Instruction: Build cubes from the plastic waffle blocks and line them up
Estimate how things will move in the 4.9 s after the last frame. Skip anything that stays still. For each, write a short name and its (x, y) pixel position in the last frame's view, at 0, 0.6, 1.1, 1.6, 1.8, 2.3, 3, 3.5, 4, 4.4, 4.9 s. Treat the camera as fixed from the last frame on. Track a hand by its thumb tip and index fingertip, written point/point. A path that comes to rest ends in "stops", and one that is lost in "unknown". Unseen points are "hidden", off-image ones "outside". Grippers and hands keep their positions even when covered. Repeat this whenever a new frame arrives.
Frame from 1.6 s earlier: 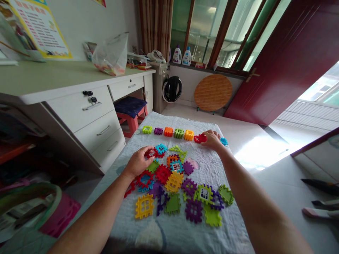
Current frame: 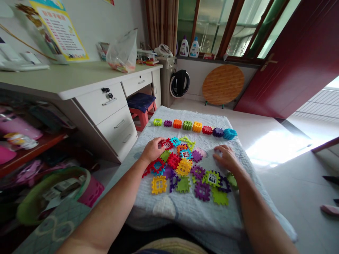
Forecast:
light blue four-pane waffle tile: (175, 142) (175, 142) (176, 141) (185, 141) (198, 149) (206, 149) (205, 152) (205, 152) (208, 152) (207, 153) (203, 147)
light blue tile with white window: (185, 155) (185, 155) (185, 155) (185, 155) (185, 155) (185, 155) (188, 154) (188, 148) (189, 150) stops
left hand: (164, 147)/(166, 141) (168, 144)/(169, 139) (172, 147)/(173, 138) (180, 140)/(184, 139) (192, 148)/(197, 147) (182, 144)/(185, 141) (187, 155)/(186, 152) (188, 148)/(185, 146) (190, 147)/(191, 142) stops
right hand: (215, 154)/(214, 149) (214, 153)/(214, 149) (215, 153)/(214, 149) (210, 150)/(211, 143) (202, 154)/(202, 145) (207, 150)/(206, 146) (201, 155)/(205, 144) (204, 156)/(204, 145) (209, 154)/(207, 143) (205, 156)/(205, 146) (202, 154)/(203, 140)

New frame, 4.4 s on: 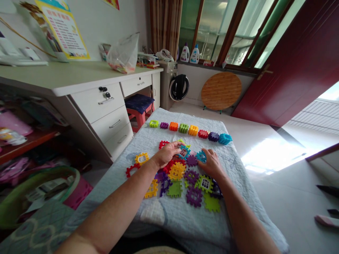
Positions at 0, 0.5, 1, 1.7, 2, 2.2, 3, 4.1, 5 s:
light blue four-pane waffle tile: (201, 157) (196, 150) (188, 154) (186, 153) (188, 152) (188, 152) (188, 156) (190, 155) (188, 159)
light blue tile with white window: (184, 152) (184, 153) (184, 156) (186, 157) (187, 156) (187, 156) (188, 159) (189, 158) (188, 160)
left hand: (184, 150)/(186, 145) (184, 150)/(186, 145) (186, 149)/(188, 146) (189, 151)/(190, 146) (190, 150)/(190, 145) (191, 151)/(190, 146) (192, 157)/(191, 148) (192, 154)/(193, 153) (189, 157)/(191, 149)
right hand: (199, 160)/(200, 150) (196, 158)/(198, 143) (189, 161)/(187, 147) (188, 162)/(184, 149) (187, 160)/(189, 147) (187, 161)/(188, 148) (191, 164)/(186, 148) (192, 163)/(191, 150) (187, 166)/(186, 152)

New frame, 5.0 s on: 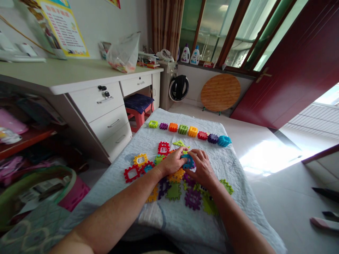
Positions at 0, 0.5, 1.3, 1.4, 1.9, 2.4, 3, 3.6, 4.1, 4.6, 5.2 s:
light blue four-pane waffle tile: (188, 161) (189, 161) (206, 130) (210, 128) (225, 136) stops
light blue tile with white window: (188, 162) (189, 162) (206, 131) (210, 129) (225, 137) stops
yellow waffle tiles: (177, 176) (177, 176) (177, 176) (177, 176) (177, 176) (177, 176) (177, 176) (177, 176) (183, 166) (195, 158) (196, 159)
left hand: (189, 159)/(191, 151) (190, 158)/(190, 148) (177, 147)/(178, 142) (177, 147)/(178, 142) (177, 148)/(179, 143) (177, 148)/(179, 143) (175, 146)/(176, 141) (165, 141)/(165, 137) (167, 145)/(168, 142) (171, 163)/(172, 158) (174, 156)/(177, 153)
right hand: (186, 168)/(186, 154) (190, 166)/(188, 154) (204, 135)/(206, 129) (208, 133)/(210, 127) (225, 140)/(224, 134) (227, 143)/(224, 136) (225, 142)/(226, 130) (179, 176)/(180, 165) (187, 166)/(186, 162) (201, 156)/(202, 149) (203, 156)/(201, 152)

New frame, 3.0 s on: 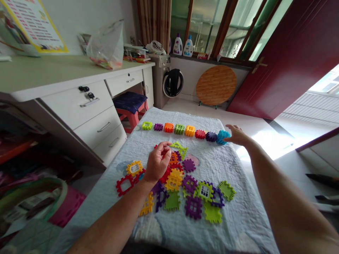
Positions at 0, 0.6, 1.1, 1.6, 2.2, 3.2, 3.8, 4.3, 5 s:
yellow waffle tiles: (174, 179) (174, 179) (180, 171) (193, 161) (194, 162) (192, 163) (191, 163) (190, 164) (191, 126)
left hand: (170, 151)/(171, 145) (159, 146)/(160, 140) (162, 150)/(163, 146) (167, 170)/(169, 163) (170, 161)/(174, 158) (172, 161)/(173, 160) (171, 160)/(172, 158) (171, 160)/(173, 158) (170, 156)/(172, 156)
right hand: (223, 140)/(224, 127) (177, 183)/(177, 170) (185, 171)/(183, 167) (200, 158)/(200, 150) (202, 158)/(199, 153) (197, 169)/(189, 157) (195, 171)/(186, 157) (193, 171)/(187, 160) (192, 131)/(191, 123)

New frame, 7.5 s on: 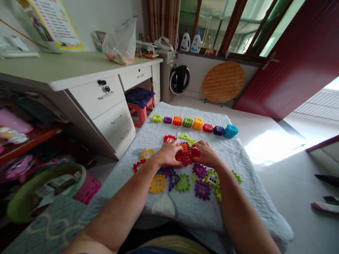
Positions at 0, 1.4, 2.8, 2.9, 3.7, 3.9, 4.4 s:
red waffle tile: (184, 157) (185, 162) (194, 152) (194, 152) (199, 149) (202, 144) (214, 122)
left hand: (182, 166)/(182, 155) (176, 139)/(177, 139) stops
right hand: (194, 157)/(191, 148) (191, 168)/(178, 157) (193, 159)/(191, 151) (193, 158)/(191, 151) (198, 155)/(196, 148) (201, 150)/(199, 143) (212, 127)/(212, 120)

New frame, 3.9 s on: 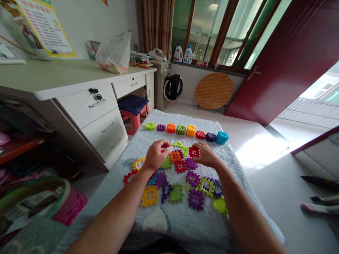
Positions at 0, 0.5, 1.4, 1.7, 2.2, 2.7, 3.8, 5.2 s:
red waffle tile: (194, 152) (206, 129) (201, 132) stops
red four-pane waffle tile: (181, 167) (181, 167) (181, 167) (181, 167) (181, 167) (181, 167) (183, 163) (190, 160)
left hand: (168, 148)/(170, 147) (168, 148)/(170, 147) (168, 148)/(170, 147) (168, 147)/(170, 147) (168, 147)/(170, 147) (168, 148)/(171, 147) (157, 151)/(163, 144) (165, 149)/(166, 147)
right hand: (194, 157)/(192, 150) (204, 134)/(204, 127) (200, 136)/(200, 131) (200, 137)/(200, 131) (200, 139)/(200, 134) (199, 139)/(199, 133) (183, 169)/(182, 160) (188, 166)/(189, 159)

